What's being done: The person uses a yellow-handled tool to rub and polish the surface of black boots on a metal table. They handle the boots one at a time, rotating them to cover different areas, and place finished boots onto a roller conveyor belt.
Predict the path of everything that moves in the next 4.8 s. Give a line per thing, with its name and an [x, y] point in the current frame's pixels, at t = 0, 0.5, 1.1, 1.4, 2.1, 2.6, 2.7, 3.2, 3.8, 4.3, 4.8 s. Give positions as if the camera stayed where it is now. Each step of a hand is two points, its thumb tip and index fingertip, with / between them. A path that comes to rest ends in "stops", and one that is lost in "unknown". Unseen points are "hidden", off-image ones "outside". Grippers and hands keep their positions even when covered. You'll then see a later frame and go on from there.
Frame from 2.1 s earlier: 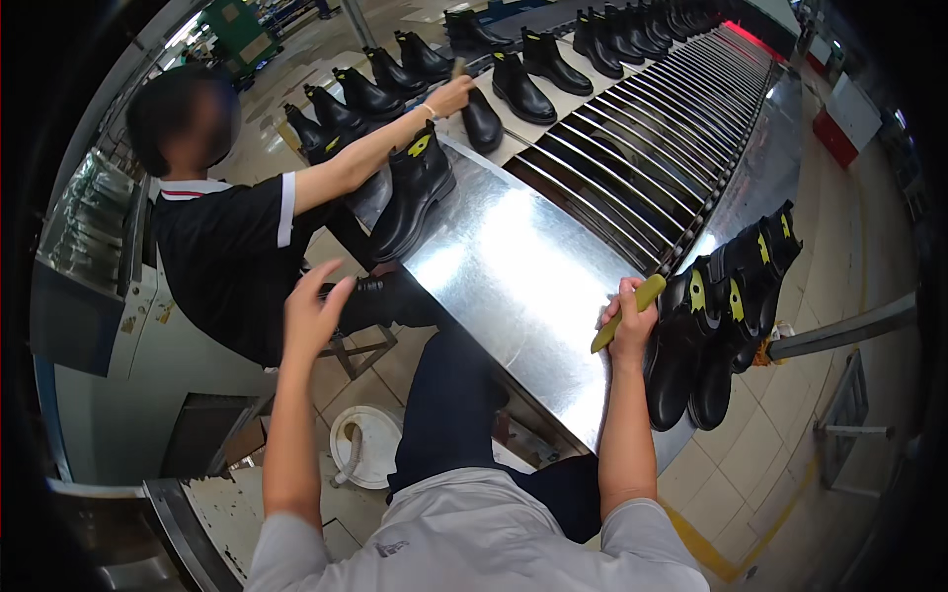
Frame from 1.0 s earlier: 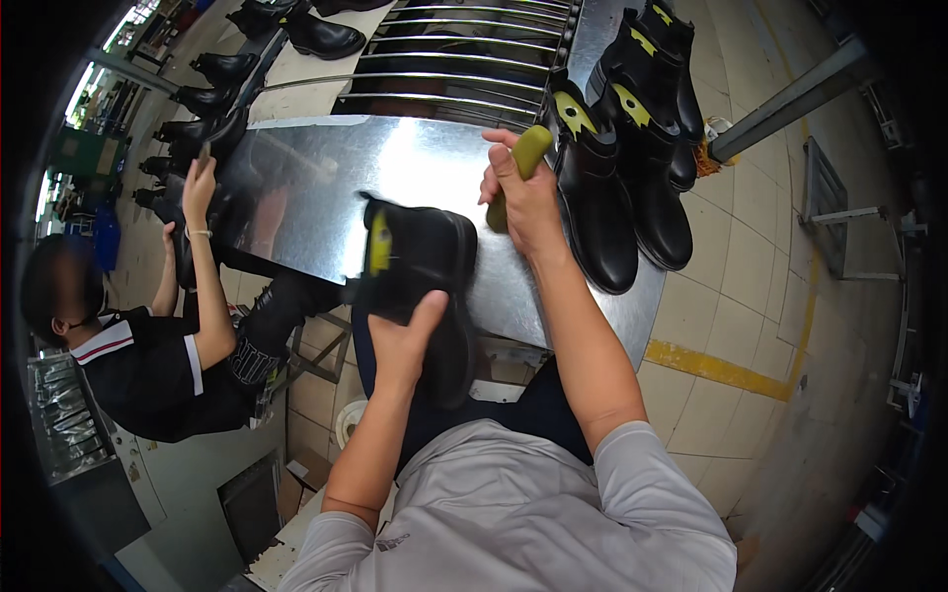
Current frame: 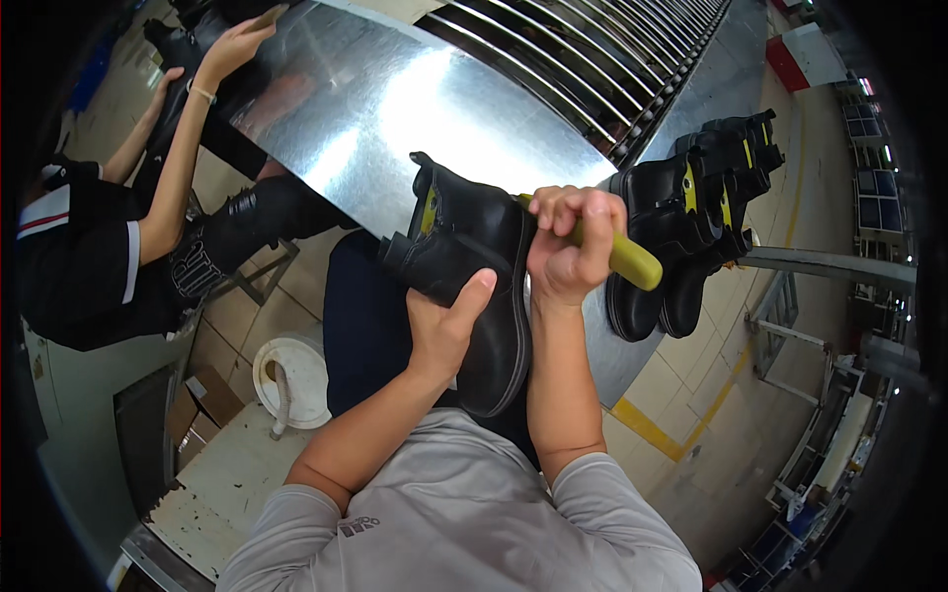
yellow-green rubbing tool: [595, 241] [596, 307] [583, 385] [574, 290] [556, 234] [527, 202] [508, 189] [617, 232] [606, 269] [595, 236] [522, 152]
black ankle boot with yellow last: [471, 275] [460, 277] [472, 279] [403, 289] [407, 298] [409, 295] [408, 295] [468, 300] [498, 276] [488, 273] [460, 260]
left hand: [488, 277]/[482, 257] [479, 271]/[477, 268] [491, 287]/[482, 260] [395, 333]/[377, 259] [410, 342]/[398, 277] [404, 327]/[398, 278] [404, 325]/[401, 279] [432, 316]/[461, 287] [449, 301]/[462, 261] [457, 331]/[473, 298] [456, 332]/[496, 314]
right hand: [596, 201]/[581, 205] [601, 280]/[575, 287] [598, 372]/[570, 373] [553, 264]/[546, 226] [538, 191]/[528, 199] [520, 158]/[516, 179] [482, 154]/[487, 174] [614, 189]/[595, 210] [607, 233]/[590, 250] [574, 203]/[568, 220] [475, 143]/[490, 159]

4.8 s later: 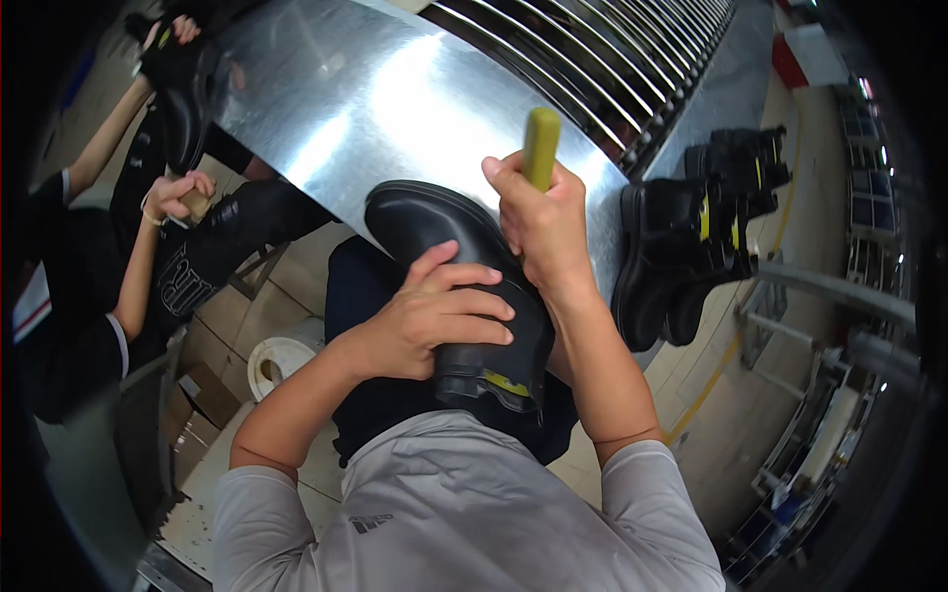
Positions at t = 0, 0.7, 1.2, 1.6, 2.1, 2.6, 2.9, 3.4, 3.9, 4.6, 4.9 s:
yellow-green rubbing tool: [536, 175] [404, 97] [771, 247] [632, 324] [620, 300] [622, 206] [608, 199] [597, 232] [603, 175] [602, 219] [596, 265]
black ankle boot with yellow last: [468, 289] [459, 278] [470, 156] [461, 196] [422, 227] [431, 245] [453, 272] [468, 286] [464, 285] [489, 286] [486, 291]
left hand: [461, 354]/[503, 341] [482, 350]/[521, 339] [502, 175]/[461, 129] [475, 211]/[415, 153] [352, 242]/[324, 168] [346, 298]/[327, 233] [386, 331]/[366, 293] [416, 350]/[398, 314] [413, 356]/[393, 321] [437, 356]/[418, 318] [442, 359]/[414, 322]
right hand: [487, 164]/[501, 179] [361, 86]/[386, 95] [788, 194]/[762, 190] [633, 293]/[615, 265] [624, 271]/[607, 243] [623, 165]/[603, 175] [613, 157]/[591, 170] [604, 190]/[575, 207] [609, 131]/[583, 150] [625, 181]/[587, 196] [616, 232]/[572, 242]

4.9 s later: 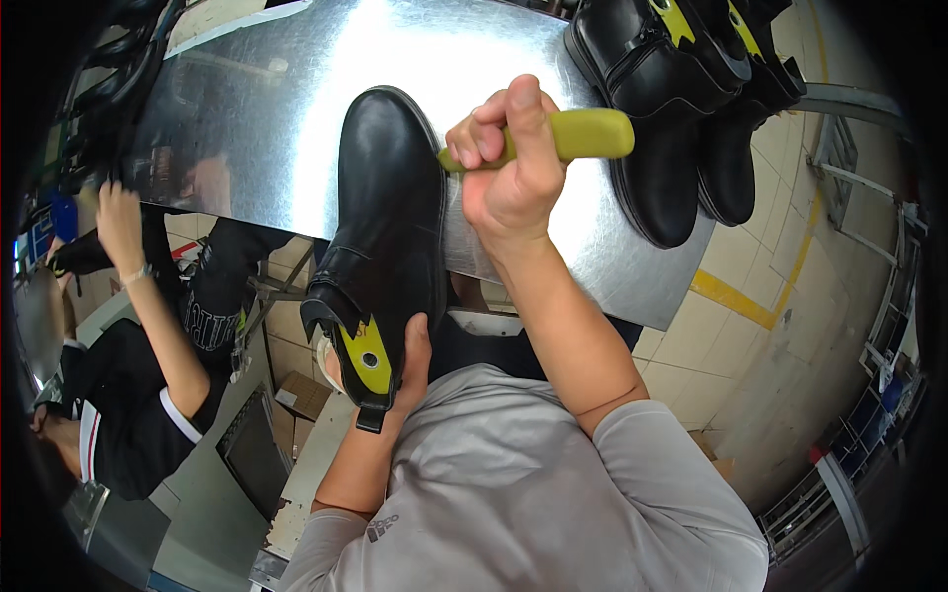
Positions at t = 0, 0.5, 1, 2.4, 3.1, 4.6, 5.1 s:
yellow-green rubbing tool: [536, 142] [535, 250] [592, 277] [523, 133] [407, 90] [497, 100] [491, 92]
black ankle boot with yellow last: [382, 244] [379, 249] [335, 181] [338, 222] [363, 211] outside hidden
left hand: [423, 319]/[374, 293] [408, 305]/[360, 286] [143, 270]/[94, 269] [493, 283]/[471, 240] [495, 274]/[479, 262] outside outside
right hand: [538, 84]/[493, 126] [492, 213]/[460, 233] [580, 245]/[555, 216] [477, 111]/[483, 127] [360, 73]/[363, 72] [457, 66]/[451, 74] [446, 69]/[446, 64]

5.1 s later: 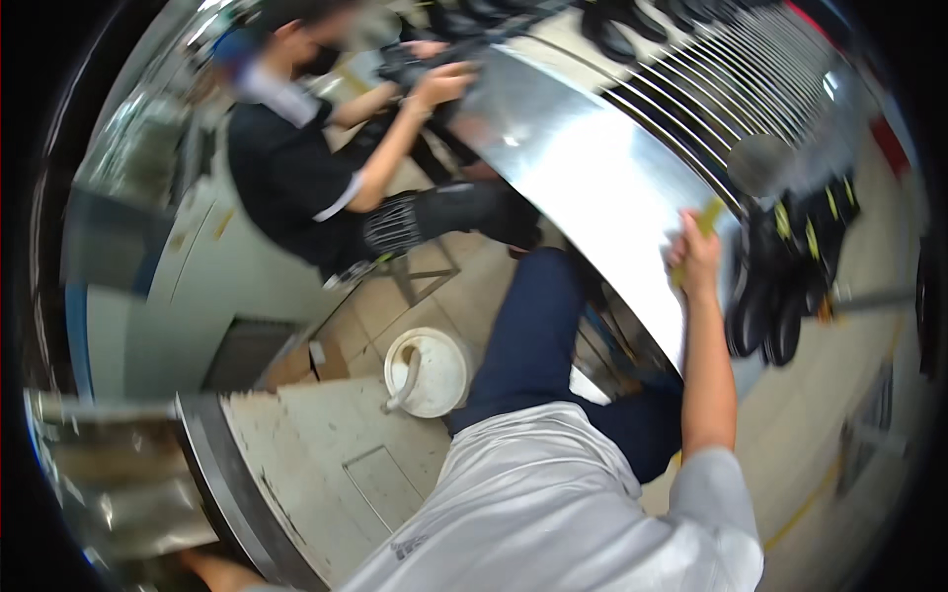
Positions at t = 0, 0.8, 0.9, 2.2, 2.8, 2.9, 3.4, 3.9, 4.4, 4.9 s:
yellow-green rubbing tool: [696, 241] [692, 320] [700, 343] [748, 203] [753, 246] [753, 241] [745, 218] [754, 248] [761, 317] [746, 222]
black ankle boot with yellow last: [755, 281] [755, 281] [755, 281] [669, 264] stops
left hand: [162, 483]/[152, 492] [665, 241]/[659, 197] [704, 258]/[693, 210] [674, 265]/[662, 246] [677, 260]/[663, 242] stops
right hand: [688, 216]/[683, 215] [686, 303]/[680, 308] [691, 332]/[682, 336] [753, 178]/[738, 191] [746, 221]/[736, 238] [752, 217]/[740, 237] [745, 187]/[735, 208] [748, 224]/[739, 241] [781, 290]/[769, 280] [742, 188]/[745, 197]

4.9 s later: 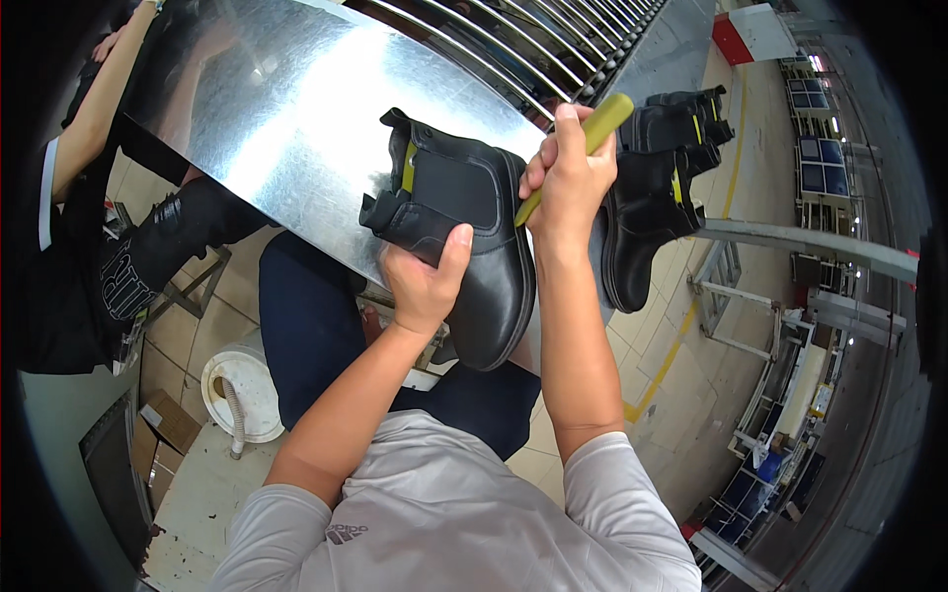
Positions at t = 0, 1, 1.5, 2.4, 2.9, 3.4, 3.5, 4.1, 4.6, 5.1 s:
yellow-green rubbing tool: [575, 157] [535, 72] [605, 120] [542, 83] [528, 69] [606, 186] [611, 212] [589, 387] [526, 392] [569, 274]
black ankle boot with yellow last: [464, 232] [465, 228] [467, 227] [469, 227] [468, 230] [465, 233] [467, 233] [469, 235] [444, 204] [370, 187]
left hand: [465, 228]/[442, 205] [475, 231]/[453, 208] [475, 227]/[456, 207] [478, 231]/[455, 209] [480, 228]/[458, 200] [464, 219]/[450, 202] [464, 220]/[451, 202] [464, 221]/[451, 202] [444, 232]/[432, 158] [312, 200]/[317, 155]
right hand: [570, 111]/[570, 118] [508, 67]/[521, 69] [588, 87]/[598, 83] [519, 73]/[528, 68] [505, 61]/[512, 59] [619, 148]/[580, 153] [629, 182]/[590, 184] [579, 372]/[555, 374] [512, 382]/[494, 363] [586, 239]/[568, 237]

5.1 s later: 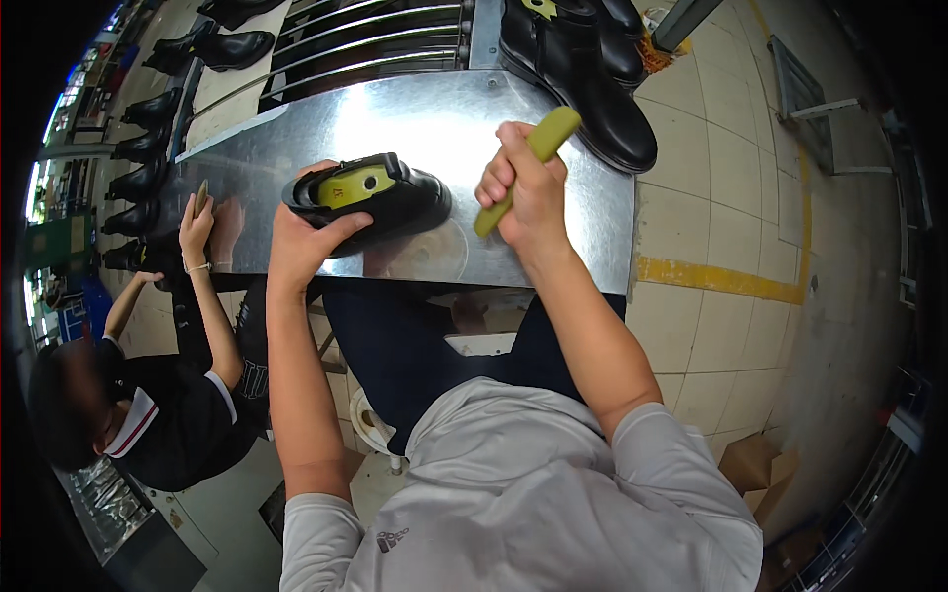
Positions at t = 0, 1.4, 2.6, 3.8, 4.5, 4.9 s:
yellow-green rubbing tool: [526, 169] [522, 133] [547, 166] [549, 157] [371, 172] [281, 183]
black ankle boot with yellow last: [370, 203] [397, 214] [404, 229] [417, 263] [413, 275] [411, 261]
left hand: [336, 237]/[318, 206] [417, 225]/[375, 206] [426, 255]/[377, 207] [403, 291]/[400, 268] [442, 302]/[442, 282] [450, 312]/[454, 275]
right hand: [508, 126]/[502, 137] [524, 94]/[505, 122] [551, 117]/[527, 136] [528, 135]/[510, 156] [337, 196]/[358, 201] [254, 205]/[280, 207]

